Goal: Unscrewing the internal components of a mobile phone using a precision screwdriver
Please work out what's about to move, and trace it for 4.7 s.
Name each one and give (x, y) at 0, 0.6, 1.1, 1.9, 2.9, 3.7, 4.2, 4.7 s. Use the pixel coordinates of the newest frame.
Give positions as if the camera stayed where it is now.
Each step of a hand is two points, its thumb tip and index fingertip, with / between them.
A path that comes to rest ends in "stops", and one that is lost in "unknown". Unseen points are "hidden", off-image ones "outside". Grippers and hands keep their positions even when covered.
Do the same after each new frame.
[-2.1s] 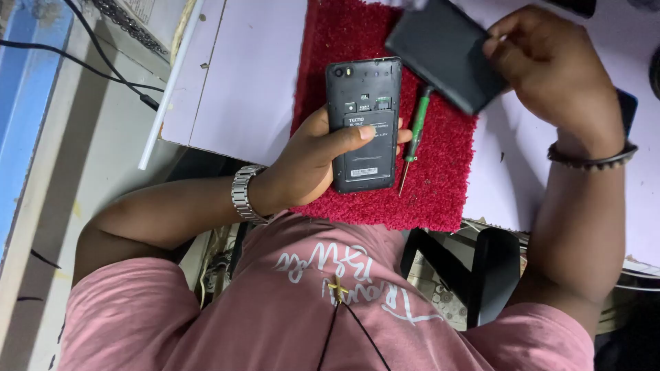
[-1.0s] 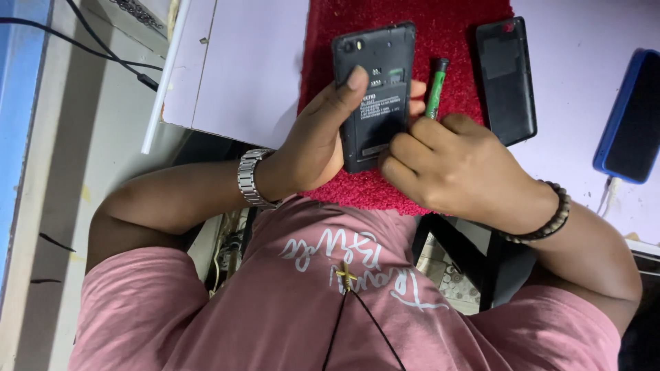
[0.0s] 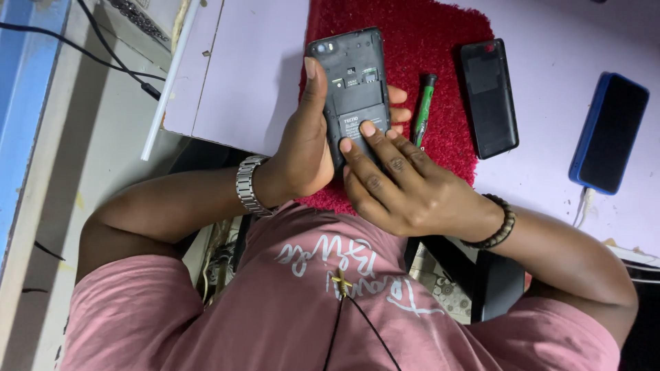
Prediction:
black smartphone with open back: (350, 101) (352, 104) (356, 102) (362, 102) (366, 103) (363, 106) (351, 94) (352, 94)
black phone battery: (366, 137) (421, 127) (459, 206) (506, 312) (503, 311) (557, 77) (554, 88) (554, 88)
green precision screwdriver: (422, 124) (422, 124) (422, 124) (422, 124) (422, 124) (422, 124) (434, 116) (473, 137)
left hand: (306, 65)/(397, 96) (313, 72)/(399, 88) (316, 68)/(405, 94) (324, 70)/(404, 88) (328, 67)/(407, 91) (323, 63)/(407, 103) (372, 104)/(397, 80) (373, 101)/(391, 75)
right hand: (348, 187)/(348, 168) (438, 144)/(435, 123) (438, 230)/(469, 186) (537, 365)/(492, 306) (526, 349)/(482, 284) (536, 89)/(569, 77) (425, 132)/(458, 58) (468, 137)/(520, 122)

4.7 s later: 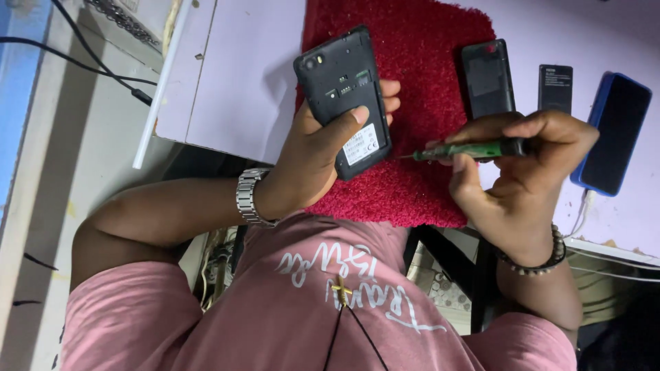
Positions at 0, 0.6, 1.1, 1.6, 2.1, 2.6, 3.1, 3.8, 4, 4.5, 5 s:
green precision screwdriver: (469, 151) (400, 193) (444, 168) stops
left hand: (367, 111)/(386, 83) (360, 99)/(371, 62) (361, 104)/(373, 66) (360, 103)/(369, 63) (358, 102)/(366, 62) (357, 99)/(370, 63) (359, 98)/(371, 66) stops
right hand: (465, 148)/(518, 136) (415, 209)/(435, 209) (456, 179)/(482, 185) (453, 179)/(476, 190) (449, 164)/(466, 163) (428, 196)/(456, 150) (437, 168)/(460, 158) (456, 193)/(457, 156) (460, 181)/(463, 153) (465, 182)/(465, 153) (444, 168)/(450, 167)

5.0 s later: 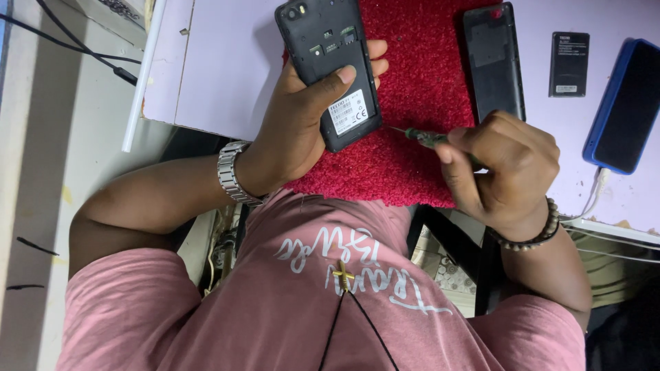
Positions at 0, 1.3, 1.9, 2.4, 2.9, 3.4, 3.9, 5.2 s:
right hand: (444, 144)/(450, 144) (450, 138)/(454, 147) (452, 138)/(456, 145) (457, 161)/(467, 133) (459, 144)/(477, 126) (447, 148)/(458, 134) (414, 151)/(422, 134) (391, 124)/(396, 122)

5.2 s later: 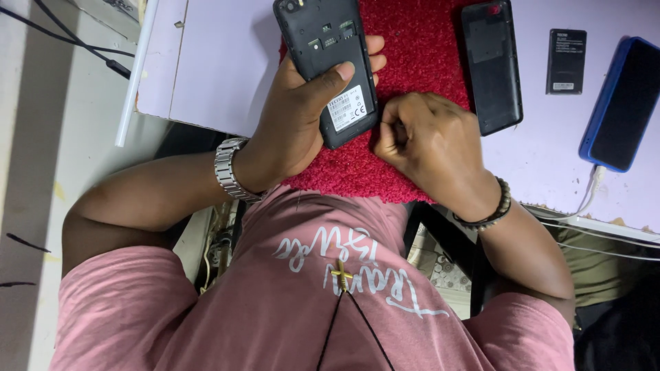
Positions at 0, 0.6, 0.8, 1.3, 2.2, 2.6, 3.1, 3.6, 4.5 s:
green precision screwdriver: hidden hidden (465, 145) (419, 147) (413, 153) (423, 139) (412, 153) (406, 155) (411, 158)
right hand: (389, 122)/(393, 119) (464, 103)/(469, 120) (490, 152)/(536, 160) (433, 151)/(460, 165) (431, 172)/(424, 159) (425, 180)/(444, 111) (425, 164)/(421, 143) (422, 160)/(437, 169) (411, 173)/(438, 171)

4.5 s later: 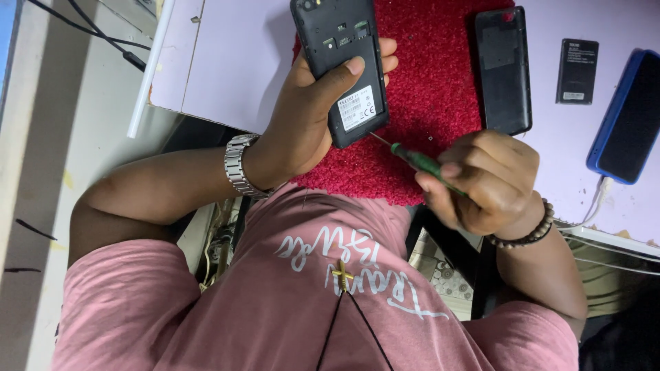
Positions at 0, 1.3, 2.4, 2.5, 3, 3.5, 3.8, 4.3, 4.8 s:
black smartphone with open back: (341, 67) (343, 64) (345, 67) (345, 67) (343, 68) (353, 71) (367, 75) (352, 71) (350, 71)
green precision screwdriver: (421, 162) (417, 133) hidden hidden hidden hidden (475, 142) (431, 156) (428, 153)
left hand: (359, 63)/(376, 35) (361, 68)/(369, 28) (363, 68)/(381, 33) (364, 69)/(382, 34) (362, 67)/(378, 34) (377, 67)/(391, 54) (383, 96)/(362, 63) (365, 83)/(347, 24) (362, 83)/(347, 29)
right hand: (420, 176)/(448, 176) (421, 155)/(424, 155) (372, 133)/(379, 132) (371, 133)/(378, 128) (425, 119)/(427, 118) (473, 101)/(476, 83) (460, 147)/(518, 163) (445, 170)/(484, 190) (437, 164)/(472, 182)

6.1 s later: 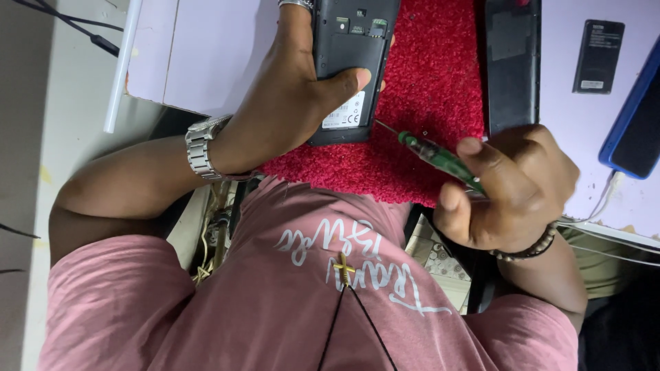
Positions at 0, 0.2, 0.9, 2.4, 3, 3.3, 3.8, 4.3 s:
green precision screwdriver: (433, 156) (435, 151) (429, 153) (436, 155) (435, 158) (460, 140) (498, 100) hidden
left hand: (365, 72)/outside (365, 72)/(340, 4) (363, 70)/outside (363, 72)/(339, 20) (367, 74)/(338, 10) (366, 74)/(339, 15) (366, 75)/(340, 16) (364, 75)/(340, 10)
right hand: (445, 187)/(462, 142) (457, 172)/(464, 153) (433, 178)/(459, 157) (420, 212)/(458, 139) (447, 186)/(456, 150) (467, 151)/(470, 125) (545, 56)/(551, 57) (527, 175)/(492, 161)

